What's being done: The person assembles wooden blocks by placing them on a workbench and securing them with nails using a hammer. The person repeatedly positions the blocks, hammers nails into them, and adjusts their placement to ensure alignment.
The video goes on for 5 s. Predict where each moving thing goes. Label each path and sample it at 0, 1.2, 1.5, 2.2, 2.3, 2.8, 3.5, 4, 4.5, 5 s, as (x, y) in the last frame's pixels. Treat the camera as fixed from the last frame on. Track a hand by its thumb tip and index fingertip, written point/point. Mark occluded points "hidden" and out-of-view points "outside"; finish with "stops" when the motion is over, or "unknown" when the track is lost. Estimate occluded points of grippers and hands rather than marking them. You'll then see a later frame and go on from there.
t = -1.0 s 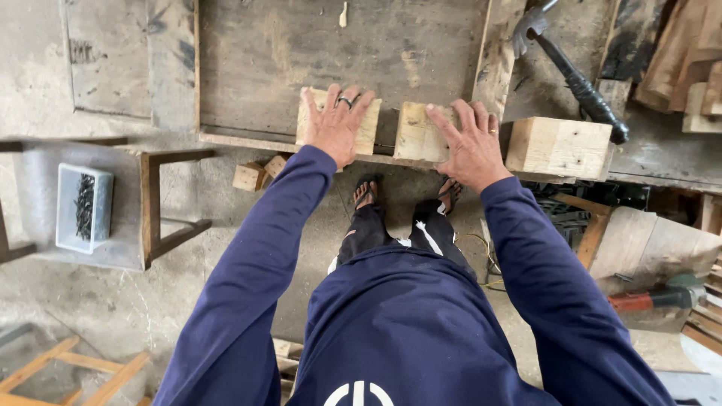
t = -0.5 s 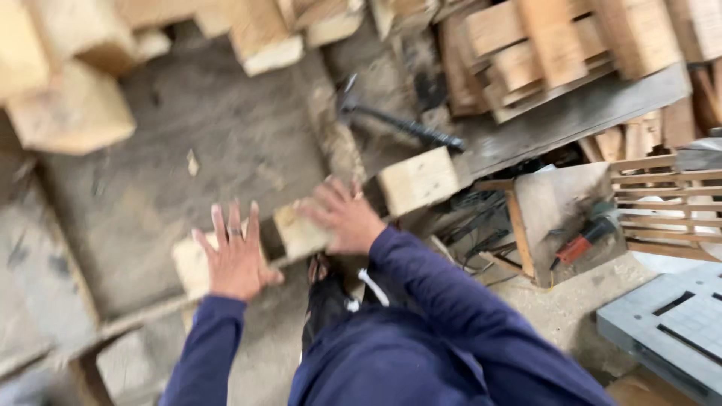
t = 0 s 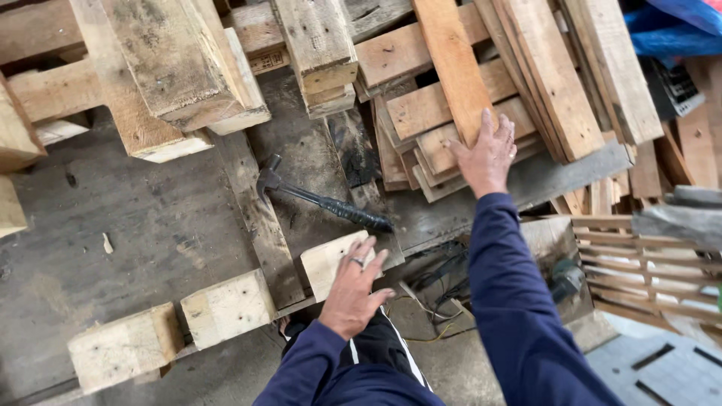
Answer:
long orange-brown wooden plank: (451, 59) (208, 369) (227, 347) (250, 329) (259, 326) (272, 322) (266, 321) (271, 306) (254, 320) (252, 306)
left hand: (392, 298)/(381, 253) (235, 371)/(210, 310) (230, 356)/(221, 300) (362, 304)/(346, 247) (363, 300)/(351, 246) (356, 301)/(347, 250) (360, 308)/(348, 248) (338, 320)/(315, 261) (325, 389)/(315, 360) (335, 312)/(324, 259)
right hand: (447, 147)/(483, 114) (381, 242)/(384, 225) (385, 253)/(384, 247) (383, 293)/(383, 241) (382, 291)/(380, 232) (379, 290)/(378, 229) (377, 290)/(378, 229) (385, 280)/(394, 221) (347, 352)/(346, 344) (385, 292)/(399, 243)

